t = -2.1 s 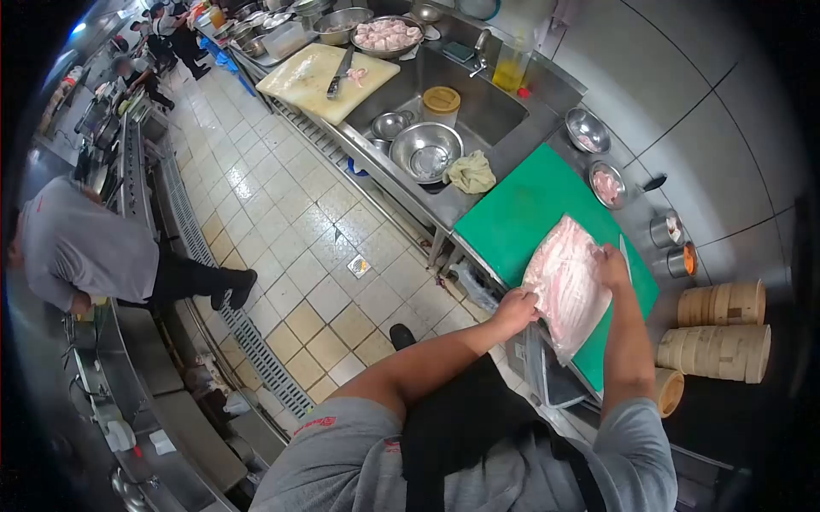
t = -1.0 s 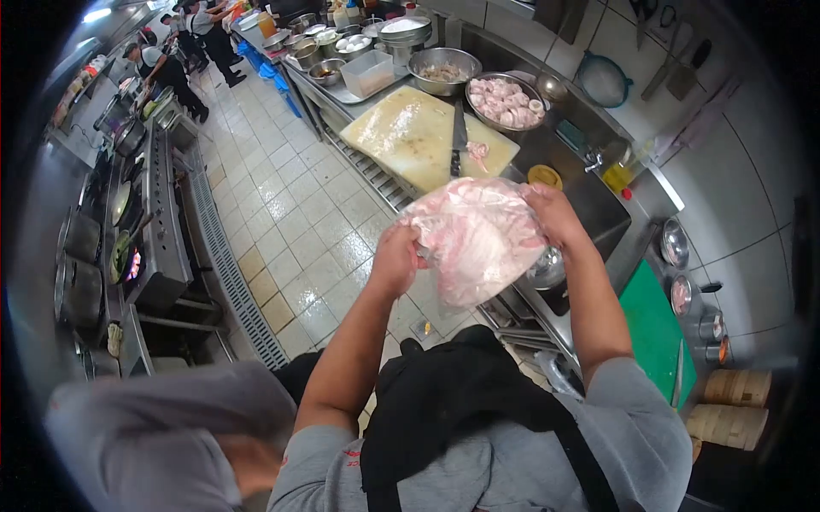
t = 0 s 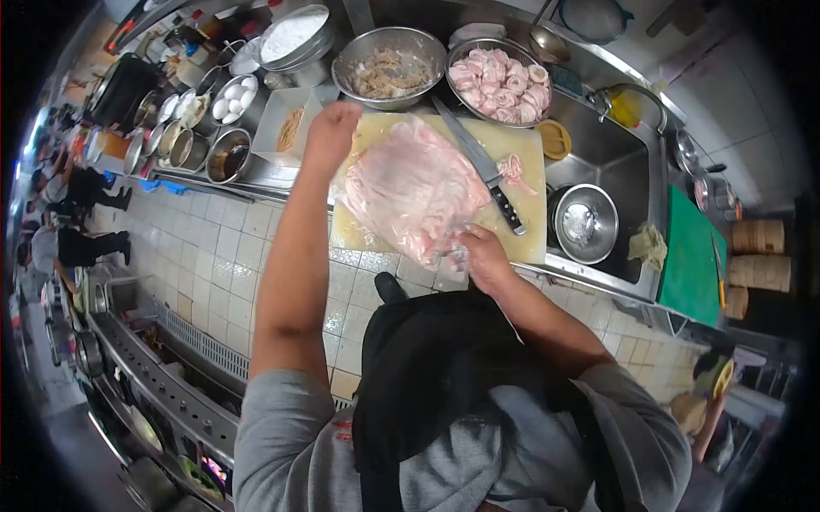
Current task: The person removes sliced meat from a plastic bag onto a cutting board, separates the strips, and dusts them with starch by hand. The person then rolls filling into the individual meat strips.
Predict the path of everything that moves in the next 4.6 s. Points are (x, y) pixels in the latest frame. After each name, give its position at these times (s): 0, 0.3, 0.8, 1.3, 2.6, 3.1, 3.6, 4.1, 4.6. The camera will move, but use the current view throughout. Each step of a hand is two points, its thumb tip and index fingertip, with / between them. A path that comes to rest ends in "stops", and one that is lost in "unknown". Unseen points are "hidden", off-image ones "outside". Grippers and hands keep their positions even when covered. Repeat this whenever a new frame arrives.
pile of sliced raw meat: (410, 186) (407, 185) (406, 185) (397, 188) (408, 165) (425, 196) stops
clear plastic bag: (414, 198) (409, 195) (406, 197) (393, 207) (400, 188) (412, 219) (418, 228) stops
black-handled knife: (479, 164) (479, 164) (479, 164) (479, 164) (479, 164) (479, 164) (479, 164) (485, 159) (549, 216)
left hand: (358, 114)/(361, 118) (400, 265)/(406, 269) (420, 259)/(423, 262) (360, 255)/(366, 253) (347, 201)/(345, 188) (360, 236)/(358, 224) (355, 259)/(353, 241) (357, 264)/(352, 244) (366, 249)/(365, 233)
right hand: (459, 229)/(450, 230) (491, 214)/(494, 195) (476, 211)/(468, 197) (468, 229)/(470, 209) (484, 186)/(470, 184) (497, 235)/(482, 231) (486, 266)/(482, 259) (512, 217)/(517, 196) (561, 285)/(569, 253)

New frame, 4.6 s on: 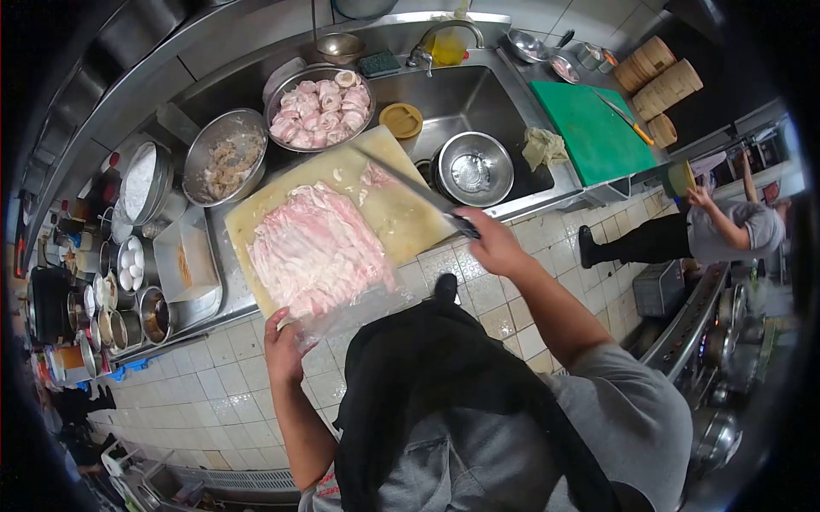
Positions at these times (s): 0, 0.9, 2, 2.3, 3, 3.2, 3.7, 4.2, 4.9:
black-handled knife: (420, 195) hidden hidden (538, 111) stops
small clump of meat scraps: (375, 177) (375, 177) (384, 173) (384, 178) (527, 92) (618, 43) (524, 51) stops
left hand: (296, 325)/(289, 311) (288, 326)/(282, 329) (279, 324)/(273, 317) (276, 323)/(272, 317) (276, 315)/(273, 314) (275, 315)/(273, 315) (274, 316)/(268, 317) (281, 289)/(269, 299) (284, 277)/(274, 290)
right hand: (475, 242)/(461, 211) (525, 133)/(523, 118) (389, 170)/(384, 168) (395, 182)/(384, 179) (541, 84)/(537, 71) (628, 36)/(629, 30) (521, 70)/(517, 61) (367, 214)/(364, 208) (390, 281)/(390, 269)

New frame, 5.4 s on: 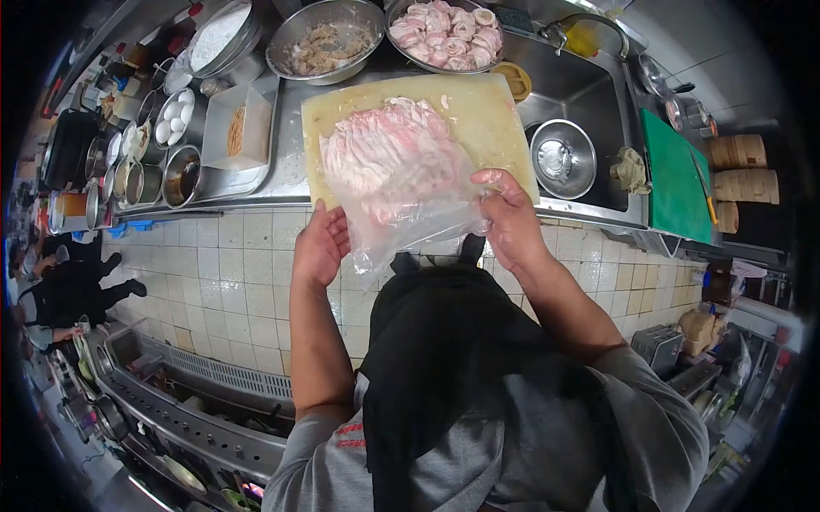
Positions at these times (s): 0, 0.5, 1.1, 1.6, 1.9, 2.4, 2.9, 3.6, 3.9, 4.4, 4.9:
clear plastic bag: (407, 209) (448, 193) (500, 187) (587, 208) (637, 234) (665, 291) (679, 254) hidden hidden hidden hidden
left hand: (322, 201)/(350, 209) (362, 160)/(370, 167) (376, 155)/(374, 166) (381, 157)/(369, 164) (365, 163)/(357, 165) (395, 209)/(378, 198) (486, 268)/(472, 259) (527, 269)/(507, 263) (483, 249)/(461, 242) (421, 202)/(415, 203) (376, 205)/(378, 212)
right hand: (480, 204)/(473, 183) (535, 197)/(525, 183) (587, 175)/(586, 173) (663, 198)/(657, 195) (698, 241)/(694, 235) (710, 299)/(706, 291) (697, 267)/(698, 259) (637, 265)/(631, 266) (631, 274)/(624, 272) (577, 197)/(564, 178) (500, 130)/(490, 127)

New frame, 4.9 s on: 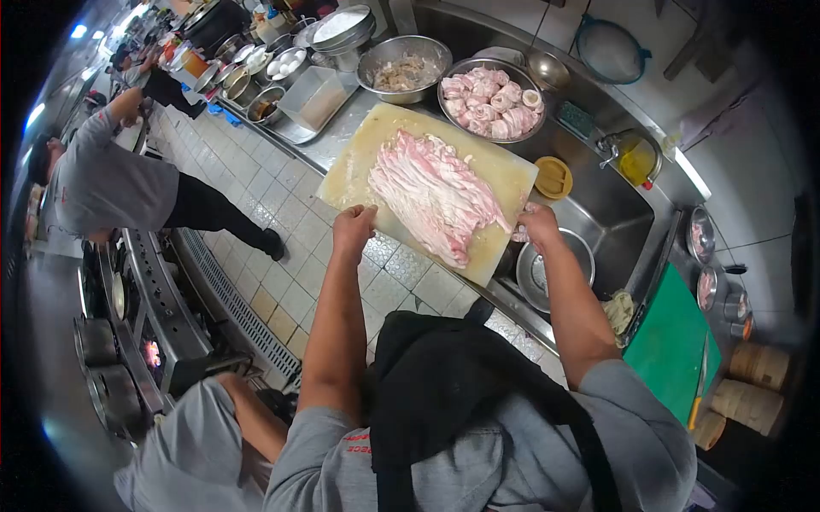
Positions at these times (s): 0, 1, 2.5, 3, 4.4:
pile of sliced raw meat: (433, 195) (433, 195) (413, 177) (463, 123) (446, 200)
left hand: (373, 205)/(374, 214) (385, 204)/(391, 207) (413, 178)/(417, 168) (464, 102)/(465, 98) (449, 197)/(443, 173)
right hand: (513, 212)/(509, 207) (485, 186)/(498, 172) (429, 203)/(426, 191) (474, 141)/(470, 135) (479, 219)/(492, 210)

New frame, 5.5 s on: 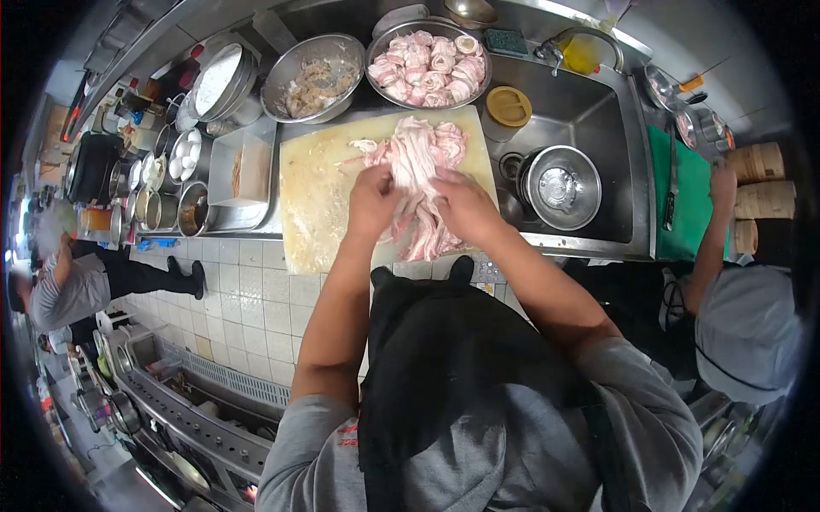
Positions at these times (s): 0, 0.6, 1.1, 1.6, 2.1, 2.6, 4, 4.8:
pile of sliced raw meat: (418, 177) (390, 187) (412, 185) (416, 189) (415, 196) (415, 196) (420, 171) (424, 182)
single strip of raw meat: hidden hidden hidden hidden (433, 160) (430, 174) (462, 132) (339, 170)
left hand: (401, 191)/(390, 173) (341, 231)/(342, 215) (408, 156)/(411, 151) (404, 158)/(404, 150) (404, 157)/(405, 152) (427, 168)/(420, 178) (445, 167)/(453, 177) (313, 140)/(322, 137)
right hand: (443, 200)/(435, 179) (432, 177)/(428, 166) (429, 218)/(422, 209) (430, 175)/(435, 168) (445, 164)/(450, 164) (433, 181)/(431, 178) (479, 117)/(477, 108) (344, 195)/(342, 189)

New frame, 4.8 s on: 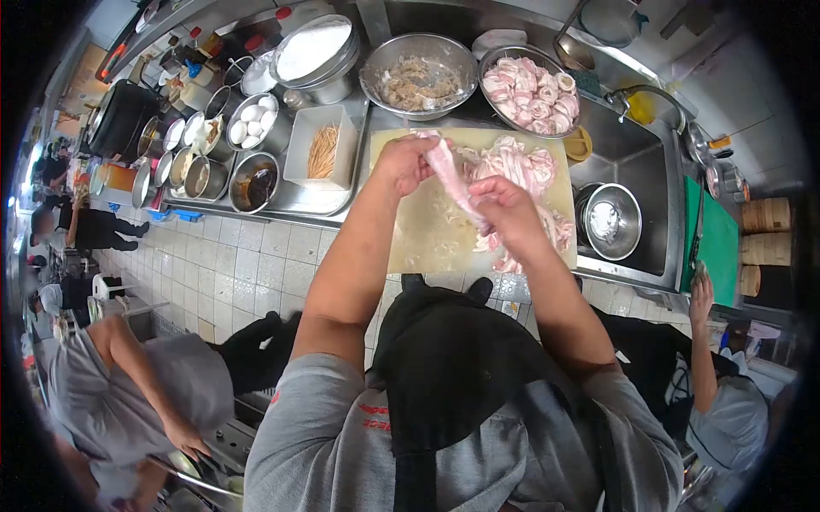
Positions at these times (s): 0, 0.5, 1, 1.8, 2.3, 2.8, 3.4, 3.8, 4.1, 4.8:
single strip of raw meat: (448, 173) (420, 179) (426, 194) (423, 192) (426, 201) hidden hidden hidden hidden hidden
clear plastic tub of toothpicks: (320, 148) (320, 148) (320, 148) (320, 148) (320, 148) (320, 148) (320, 148) (320, 148) (320, 148) (307, 133)
left hand: (435, 138)/(440, 136) (419, 146)/(422, 141) (418, 145)/(415, 123) (441, 265)/(444, 239) (319, 290)/(316, 274) (292, 353)/(288, 349) (257, 305)/(258, 304) (228, 207)/(234, 204) (233, 195)/(234, 198) (227, 202)/(229, 204)
right hand: (476, 200)/(472, 193) (431, 233)/(427, 228) (429, 260)/(424, 250) (449, 300)/(445, 298) (486, 302)/(484, 295) (312, 179)/(317, 171) (247, 93)/(247, 90) (284, 118)/(288, 109) (330, 149)/(339, 140) (328, 114)/(331, 112)

